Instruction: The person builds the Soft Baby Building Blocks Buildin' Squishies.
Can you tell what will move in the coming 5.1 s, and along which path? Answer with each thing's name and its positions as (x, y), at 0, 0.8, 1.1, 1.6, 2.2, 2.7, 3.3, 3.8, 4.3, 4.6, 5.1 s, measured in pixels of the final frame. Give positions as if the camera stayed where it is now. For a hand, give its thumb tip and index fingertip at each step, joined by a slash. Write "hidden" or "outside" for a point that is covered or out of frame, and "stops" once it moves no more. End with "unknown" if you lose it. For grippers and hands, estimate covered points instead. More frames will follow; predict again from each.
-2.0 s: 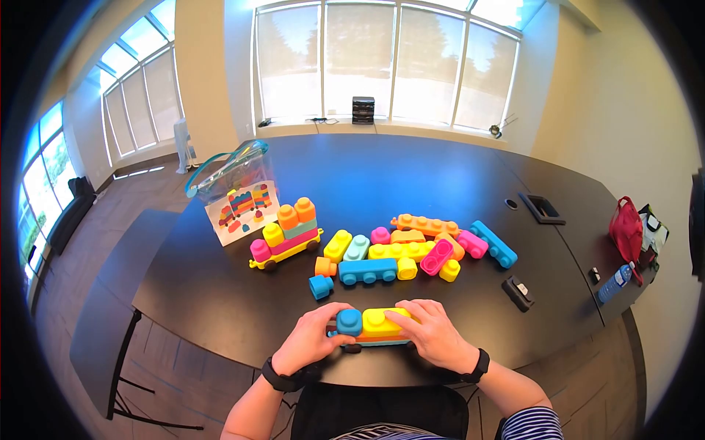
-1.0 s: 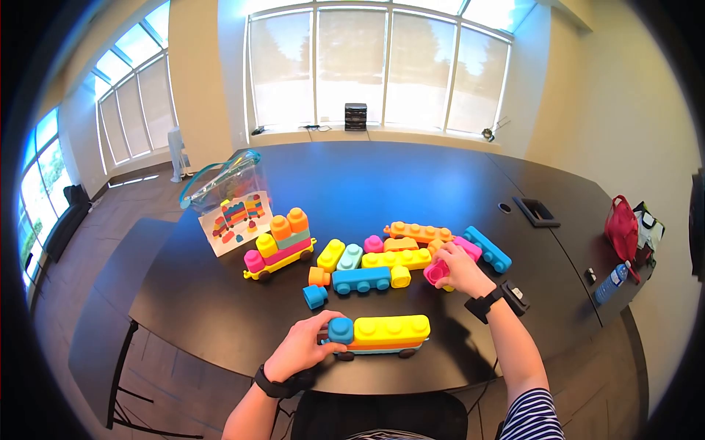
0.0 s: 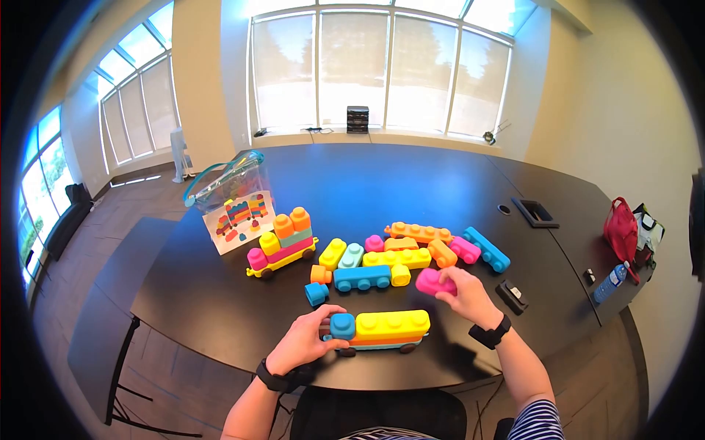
pink two-stud block: (435, 283) (350, 319) (350, 319) (353, 319) (346, 312) stops
pink two-stud block: (465, 250) (465, 250) (465, 250) (465, 250) (459, 245) (444, 238) (393, 309) (392, 311) (391, 312) (394, 311) (398, 310)
right hand: (436, 298)/(443, 282) (361, 330)/(357, 317) (362, 329)/(358, 317) (393, 306)/(382, 281) (460, 260)/(460, 239) (444, 252)/(442, 226) (394, 326)/(385, 287) (387, 337)/(385, 293) (382, 342)/(385, 293) (401, 321)/(393, 287) (486, 262)/(489, 257)

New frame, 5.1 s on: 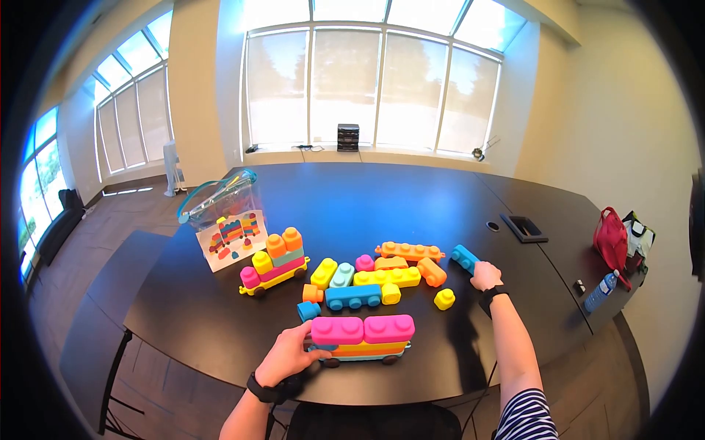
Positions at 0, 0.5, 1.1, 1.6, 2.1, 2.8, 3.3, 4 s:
block train car with mint base: (361, 351) (364, 351) (359, 351) (359, 351) (358, 350) (355, 350) (343, 349) (337, 351)
pink two-stud block: (337, 330) (338, 330) (338, 340) (339, 340) (337, 340) (336, 340) (321, 339) (317, 346)
pink two-stud block: (389, 328) (391, 327) (382, 339) (382, 339) (381, 338) (376, 339) (369, 338) (363, 340)
blue four-stud block: (467, 261) (470, 254) (349, 322) (349, 322) (352, 321) (350, 322) (348, 318) (344, 304)
left hand: (331, 355)/(325, 326) (333, 355)/(327, 328) (333, 347)/(313, 295) (333, 345)/(309, 289) (331, 345)/(324, 301) (325, 335)/(320, 303) (304, 335)/(302, 304) (298, 347)/(294, 314)
right hand: (475, 279)/(478, 274) (478, 262)/(482, 250) (386, 328)/(366, 309) (387, 329)/(366, 310) (386, 329)/(363, 309) (380, 332)/(362, 308) (438, 258)/(436, 239) (342, 298)/(325, 277)

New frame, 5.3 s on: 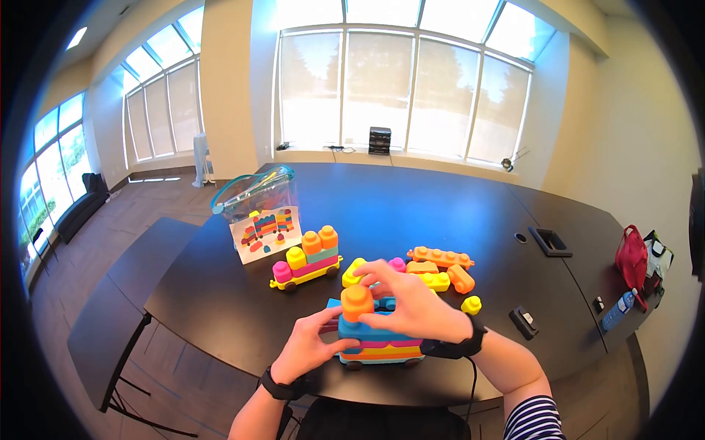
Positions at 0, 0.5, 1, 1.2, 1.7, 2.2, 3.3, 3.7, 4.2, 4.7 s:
block train car with mint base: (383, 354) (383, 358) (391, 356) (396, 353) (398, 349) (420, 224) (384, 236) (386, 243) stops
pink two-stud block: (369, 344) (374, 347) (379, 346) (376, 344) (378, 341) (402, 210) (370, 224) (371, 232) (373, 230) (376, 229)
pink two-stud block: (405, 343) (413, 344) (420, 345) (425, 341) (425, 338) (442, 211) (401, 223) (403, 228) stops
blue four-stud block: (380, 331) (381, 326) (397, 328) (403, 327) (406, 322) (424, 194) (387, 210) (388, 217) stops
orange single-stud block: (357, 304) (357, 320) (359, 318) (362, 317) (363, 314) (392, 181) (361, 200) (363, 209) (365, 205) (369, 204)
block train car with yellow base: (307, 263) (307, 263) (307, 263) (307, 263) (307, 263) (307, 263) (307, 263) (316, 259) (326, 251) (324, 253)
left hand: (358, 344)/(351, 308) (363, 345)/(357, 313) (366, 348)/(357, 315) (359, 365)/(355, 329) (361, 368)/(358, 339) (391, 245)/(387, 217) (328, 243)/(309, 213) (315, 269)/(303, 246) (327, 261)/(313, 241) (325, 253)/(307, 228)
right hand: (361, 316)/(358, 279) (362, 333)/(347, 300) (413, 335)/(413, 264) (437, 360)/(432, 316) (422, 357)/(425, 341) (439, 235)/(437, 222) (402, 245)/(402, 238) (406, 249)/(405, 242) (408, 252)/(408, 244) (442, 255)/(440, 241)

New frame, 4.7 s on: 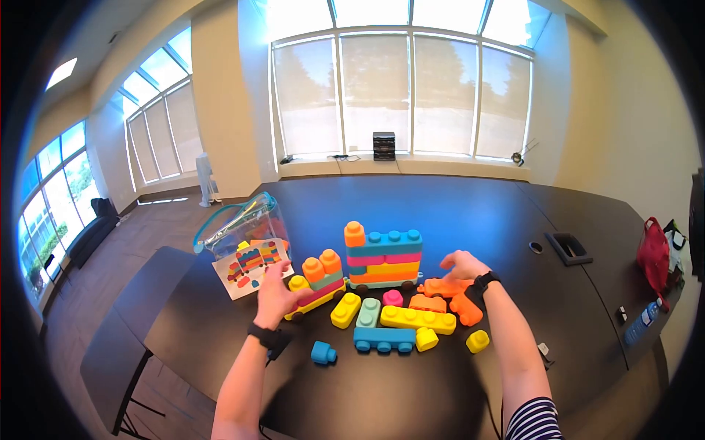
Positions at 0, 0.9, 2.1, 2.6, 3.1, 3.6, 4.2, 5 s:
orange wheeled base: (445, 288) (443, 280) (395, 384) (396, 383) (396, 385) (392, 394) (390, 394) (384, 399)
blue three-stud block: (384, 340) (384, 340) (384, 340) (377, 340) (373, 348) (375, 385) (382, 385) (370, 387)
left hand: (309, 291)/(289, 265) (329, 350)/(327, 331) (331, 381)/(326, 361) (347, 394)/(345, 379) (345, 391)/(343, 384) (348, 389)/(345, 382) (352, 389)/(350, 383) (355, 400)/(357, 369)
right hand: (445, 281)/(444, 265) (453, 289)/(451, 270) (395, 355)/(389, 336) (394, 343)/(387, 327) (387, 355)/(376, 333) (397, 393)/(372, 370) (407, 392)/(378, 376) (420, 352)/(422, 330)

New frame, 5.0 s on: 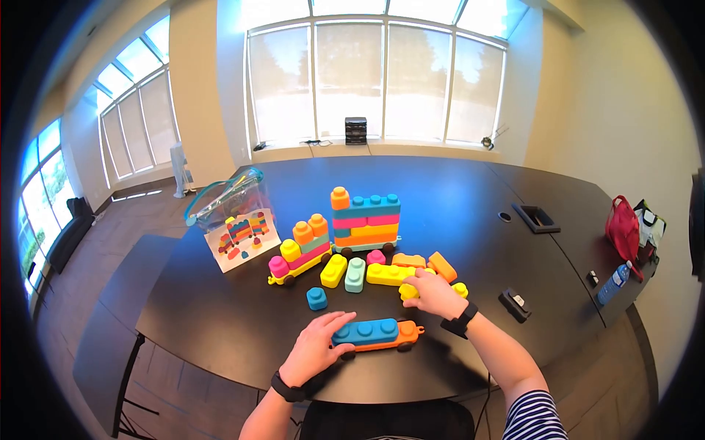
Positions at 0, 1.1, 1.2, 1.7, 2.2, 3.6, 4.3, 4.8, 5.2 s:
yellow single-stud block: (409, 291) (408, 325) (408, 325) (406, 325) (406, 326) hidden hidden (408, 327) (406, 327)
orange two-stud block: (443, 266) (443, 266) (443, 266) (443, 266) (440, 266) (350, 324) stops
left hand: (353, 347)/(353, 315) (350, 347)/(352, 320) (350, 347)/(352, 320) (349, 345)/(351, 319) (348, 347)/(352, 320) (343, 347)/(333, 308) (347, 347)/(337, 313) stops
right hand: (406, 303)/(406, 283) (410, 338)/(403, 315) (410, 337)/(403, 315) (406, 339)/(399, 316) (444, 278)/(444, 266) (363, 334)/(351, 315) (365, 334)/(353, 319) (382, 307)/(370, 291) (413, 259)/(412, 251)

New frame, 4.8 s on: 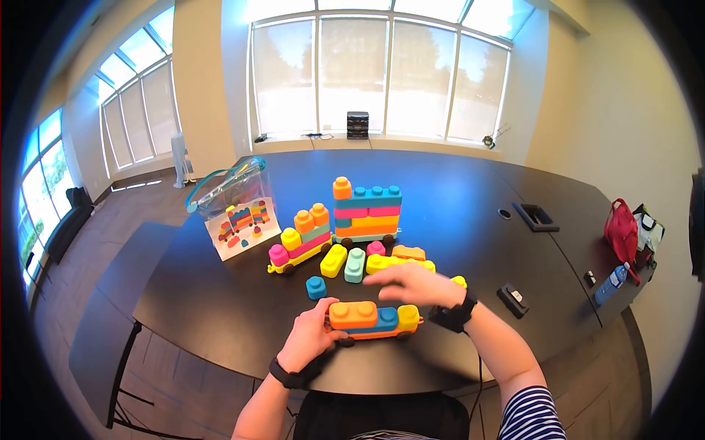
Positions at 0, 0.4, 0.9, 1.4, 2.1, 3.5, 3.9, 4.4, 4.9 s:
blue three-stud block: (376, 323) (375, 323) (376, 322) (372, 326) (368, 329) (354, 331) (356, 331) (360, 330) (350, 331)
yellow single-stud block: (408, 317) (406, 317) (407, 315) (407, 323) hidden (395, 329) (395, 330) hidden hidden
orange two-stud block: (354, 315) (350, 314) (353, 313) (352, 313) (352, 313) (338, 313) (338, 313) (342, 318) (343, 325)
orange two-stud block: (409, 253) (409, 253) (411, 244) (401, 305) (390, 312) (388, 314) (389, 313) (385, 319) hidden
yellow two-stud block: (334, 261) (334, 261) (334, 261) (334, 261) (334, 261) (332, 260) (330, 264) (332, 294) (335, 308)
left hand: (347, 336)/(338, 303) (344, 336)/(337, 306) (346, 334)/(343, 297) (345, 335)/(340, 302) (345, 335)/(341, 302) (331, 335)/(324, 309) (332, 335)/(326, 310) (338, 336)/(330, 306) (339, 329)/(330, 300)
right hand: (382, 296)/(370, 280) (413, 251)/(412, 244) (414, 253)/(412, 233) (410, 315)/(393, 286) (400, 326)/(385, 299) (350, 258)/(331, 249) (341, 267)/(323, 253) (340, 306)/(326, 273) (339, 319)/(328, 289)

